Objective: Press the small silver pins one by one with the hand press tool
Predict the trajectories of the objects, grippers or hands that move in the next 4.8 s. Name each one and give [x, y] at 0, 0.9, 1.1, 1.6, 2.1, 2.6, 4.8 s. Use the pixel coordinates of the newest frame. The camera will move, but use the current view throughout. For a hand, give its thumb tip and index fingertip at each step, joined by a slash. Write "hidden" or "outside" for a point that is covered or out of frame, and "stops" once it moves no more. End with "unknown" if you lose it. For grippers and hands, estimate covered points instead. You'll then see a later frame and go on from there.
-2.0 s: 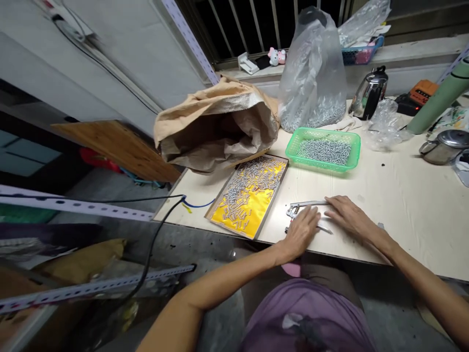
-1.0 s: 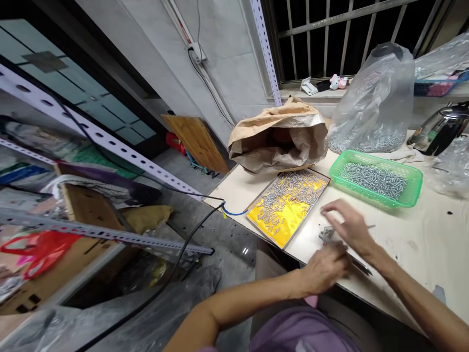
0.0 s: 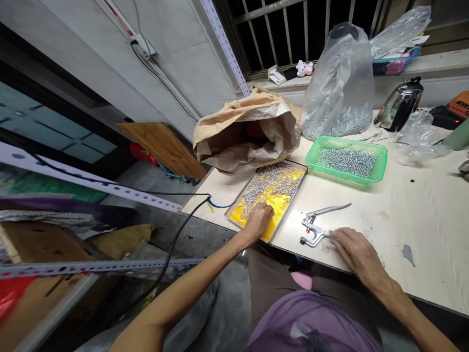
silver hand press pliers: [319, 226] [320, 228] [320, 230] [319, 230] [329, 233] [335, 229] [319, 222]
left hand: [272, 212]/[273, 216] [307, 235]/[304, 241] [307, 237]/[303, 244] [305, 235]/[299, 243] [331, 245]/[335, 223] [335, 234]/[332, 231] [289, 224]/[295, 221]
right hand: [335, 238]/[327, 233] [333, 239]/[329, 234] [329, 245]/[329, 216] [332, 239]/[331, 219] [338, 246]/[336, 223] [341, 231]/[342, 233] unknown

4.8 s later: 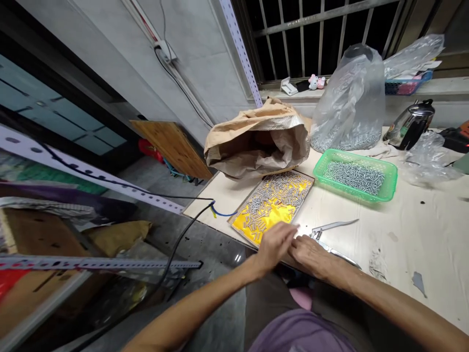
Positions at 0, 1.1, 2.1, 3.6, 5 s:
silver hand press pliers: [326, 239] [327, 243] [326, 244] [326, 246] [343, 248]
small silver pin: [298, 227] [313, 247] [313, 250] [311, 256] hidden
left hand: [295, 238]/[300, 235] [315, 247]/[311, 246] [315, 253]/[311, 254] [318, 259]/[310, 260] [340, 252]/[339, 244]

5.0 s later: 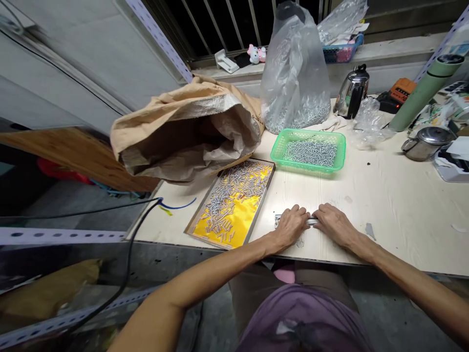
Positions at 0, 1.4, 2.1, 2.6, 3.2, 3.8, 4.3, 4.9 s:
silver hand press pliers: [309, 221] hidden [293, 224] [293, 223] [293, 224] [293, 230] [293, 232] [308, 233]
small silver pin: hidden hidden hidden [275, 223] [282, 234] [281, 240] [280, 243] hidden
right hand: [315, 222]/[316, 219] [261, 209]/[258, 213] [308, 222]/[299, 219] [306, 229]/[299, 227] [306, 234]/[296, 229] [300, 238]/[298, 216] [305, 237]/[298, 213] [316, 241]/[313, 222]

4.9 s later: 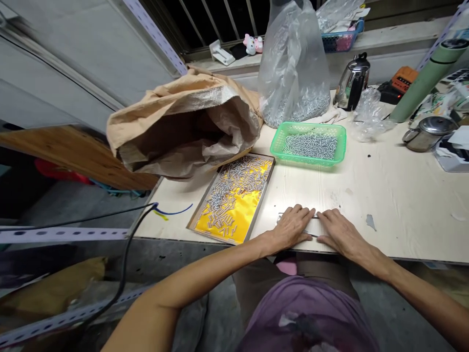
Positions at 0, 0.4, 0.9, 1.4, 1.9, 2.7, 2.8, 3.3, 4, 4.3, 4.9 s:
silver hand press pliers: [309, 226] [312, 220] [296, 219] [297, 219] [292, 219] [293, 220] [293, 220] [295, 221] stops
small silver pin: hidden hidden hidden hidden hidden hidden [263, 196] [283, 228] [283, 236] stops
left hand: [311, 236]/[313, 213] [316, 222]/[309, 222] [322, 241]/[325, 228] [320, 245]/[326, 229] [304, 226]/[309, 221] [248, 194]/[252, 196] [259, 200]/[263, 200] [285, 227]/[282, 230] [287, 237]/[278, 243] stops
right hand: [318, 234]/[314, 216] [316, 219]/[318, 222] [322, 203]/[321, 202] [282, 230]/[284, 231] [268, 191]/[264, 194] [316, 227]/[311, 228] [316, 229]/[312, 229] [312, 233]/[308, 228] [313, 234]/[308, 233] [312, 235]/[308, 233] [307, 233]/[305, 204]

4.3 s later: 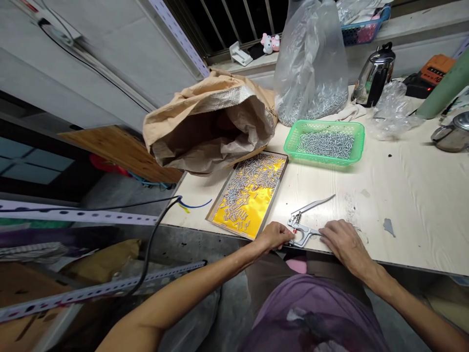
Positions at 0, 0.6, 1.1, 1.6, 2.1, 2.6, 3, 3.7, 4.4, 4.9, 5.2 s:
silver hand press pliers: [306, 223] [306, 223] [311, 222] [320, 225] [322, 226] [308, 219] [308, 221] [309, 209] stops
left hand: [299, 235]/[289, 241] [296, 233]/[287, 242] [311, 235]/[311, 220] [321, 233]/[323, 219] [322, 232]/[320, 224] [341, 262]/[340, 239] [324, 248]/[337, 241] [318, 217]/[324, 215] [252, 196]/[256, 199] [299, 219]/[297, 220] [298, 220]/[295, 223]
right hand: [324, 235]/[320, 233] [319, 233]/[318, 203] [321, 230]/[321, 213] [331, 230]/[329, 219] [331, 226]/[330, 227] [328, 198]/[327, 198] [291, 232]/[294, 235] [327, 139]/[329, 131] [323, 219]/[323, 223] [326, 219]/[323, 223] [327, 220]/[323, 223]

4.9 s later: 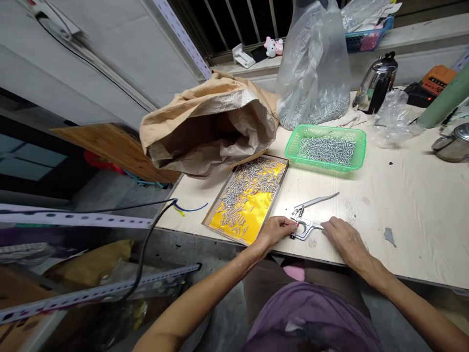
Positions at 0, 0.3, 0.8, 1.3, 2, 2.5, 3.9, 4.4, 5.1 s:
silver hand press pliers: [309, 218] [309, 218] [308, 219] [307, 220] [314, 218] [321, 220] [307, 219] [307, 220] [306, 223]
small silver pin: [296, 226] [296, 227] [295, 230] [295, 231] hidden hidden hidden [287, 190] hidden
left hand: [299, 226]/[296, 227] [298, 227]/[295, 230] [300, 230]/[291, 236] [299, 230]/[290, 236] [313, 229]/[314, 214] [322, 229]/[321, 214] [338, 247]/[333, 230] [339, 248]/[335, 230] [341, 251]/[335, 234]
right hand: [327, 227]/[323, 230] [328, 227]/[324, 230] [319, 234]/[318, 207] [323, 233]/[317, 199] [324, 228]/[319, 211] [329, 227]/[327, 214] [292, 228]/[292, 229] [287, 195]/[283, 188] [322, 200]/[312, 198]

